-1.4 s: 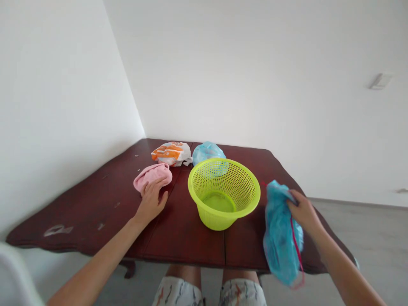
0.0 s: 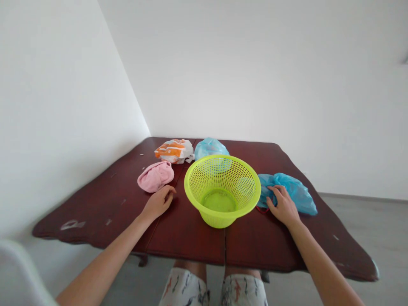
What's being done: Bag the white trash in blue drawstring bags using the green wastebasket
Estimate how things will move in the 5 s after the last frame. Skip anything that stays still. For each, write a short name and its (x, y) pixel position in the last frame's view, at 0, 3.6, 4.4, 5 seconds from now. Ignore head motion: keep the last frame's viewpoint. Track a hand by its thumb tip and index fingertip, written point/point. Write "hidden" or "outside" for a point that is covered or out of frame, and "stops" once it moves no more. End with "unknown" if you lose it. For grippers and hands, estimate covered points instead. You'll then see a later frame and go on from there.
blue drawstring bag: (288, 192) (265, 177) stops
blue drawstring bag: (211, 150) (214, 148) (216, 144) (220, 147)
right hand: (268, 198)/(266, 188) (229, 147)/(231, 147) (223, 149)/(222, 149) (226, 149)/(229, 151)

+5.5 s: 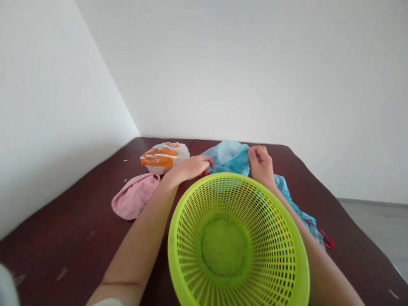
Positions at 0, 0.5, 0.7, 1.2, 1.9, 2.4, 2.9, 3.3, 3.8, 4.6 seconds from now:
left hand: (209, 165)/(212, 168) (231, 172)/(228, 174) (230, 169)/(224, 169) (228, 164)/(222, 162) (228, 153)/(223, 159) (233, 166)/(227, 163) (231, 163)/(225, 162) (209, 150)/(213, 147) (200, 155)/(205, 152) (198, 132)/(186, 145)
right hand: (248, 148)/(246, 155) (248, 147)/(244, 152) (243, 150)/(242, 143) (228, 164)/(232, 163) (241, 152)/(237, 160) (229, 166)/(233, 167) (230, 160)/(235, 166) (251, 147)/(252, 153) (252, 151)/(256, 152) (259, 144)/(262, 154)

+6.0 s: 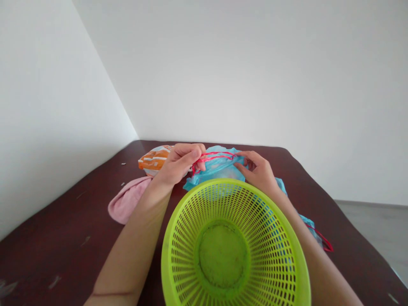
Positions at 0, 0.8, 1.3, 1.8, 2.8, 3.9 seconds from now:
blue drawstring bag: (218, 167) (215, 163) (218, 164) (214, 158) (219, 170) (213, 170)
left hand: (199, 149)/(199, 169) (197, 135)/(195, 128) (205, 158)/(208, 167) (218, 184)/(216, 196) (223, 153)/(215, 157) (204, 157)/(206, 161)
right hand: (236, 164)/(235, 155) (239, 164)/(233, 156) (233, 164)/(236, 153) (229, 171)/(225, 164) (233, 166)/(233, 164) (237, 162)/(236, 163)

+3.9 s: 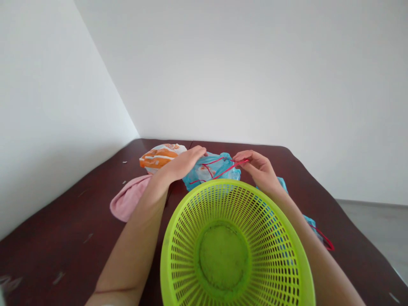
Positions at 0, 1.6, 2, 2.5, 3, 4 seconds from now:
blue drawstring bag: (214, 169) (214, 163) (212, 162) (223, 164) (228, 164) (232, 169)
left hand: (205, 155)/(207, 160) (200, 137)/(204, 142) (208, 139)/(214, 142) (203, 136)/(209, 141) (202, 142)/(197, 137) (222, 171)/(223, 175)
right hand: (239, 161)/(237, 162) (256, 167)/(248, 154) (229, 167)/(232, 169) (253, 148)/(258, 154) (264, 153)/(267, 149) (258, 149)/(241, 151)

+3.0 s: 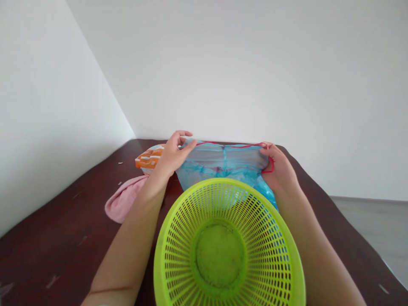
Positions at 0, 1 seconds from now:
left hand: (197, 141)/(192, 137) (218, 170)/(219, 174)
right hand: (258, 151)/(262, 148) (252, 148)/(235, 150)

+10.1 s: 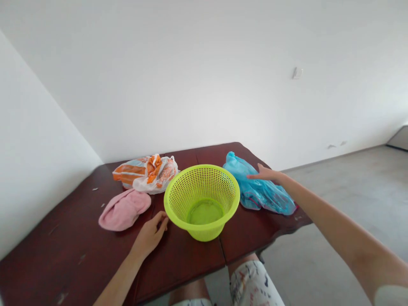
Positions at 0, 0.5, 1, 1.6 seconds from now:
blue drawstring bag: (250, 178) (249, 175) (241, 181) (234, 186)
right hand: (244, 165)/(250, 157) (248, 163)/(253, 166) unknown

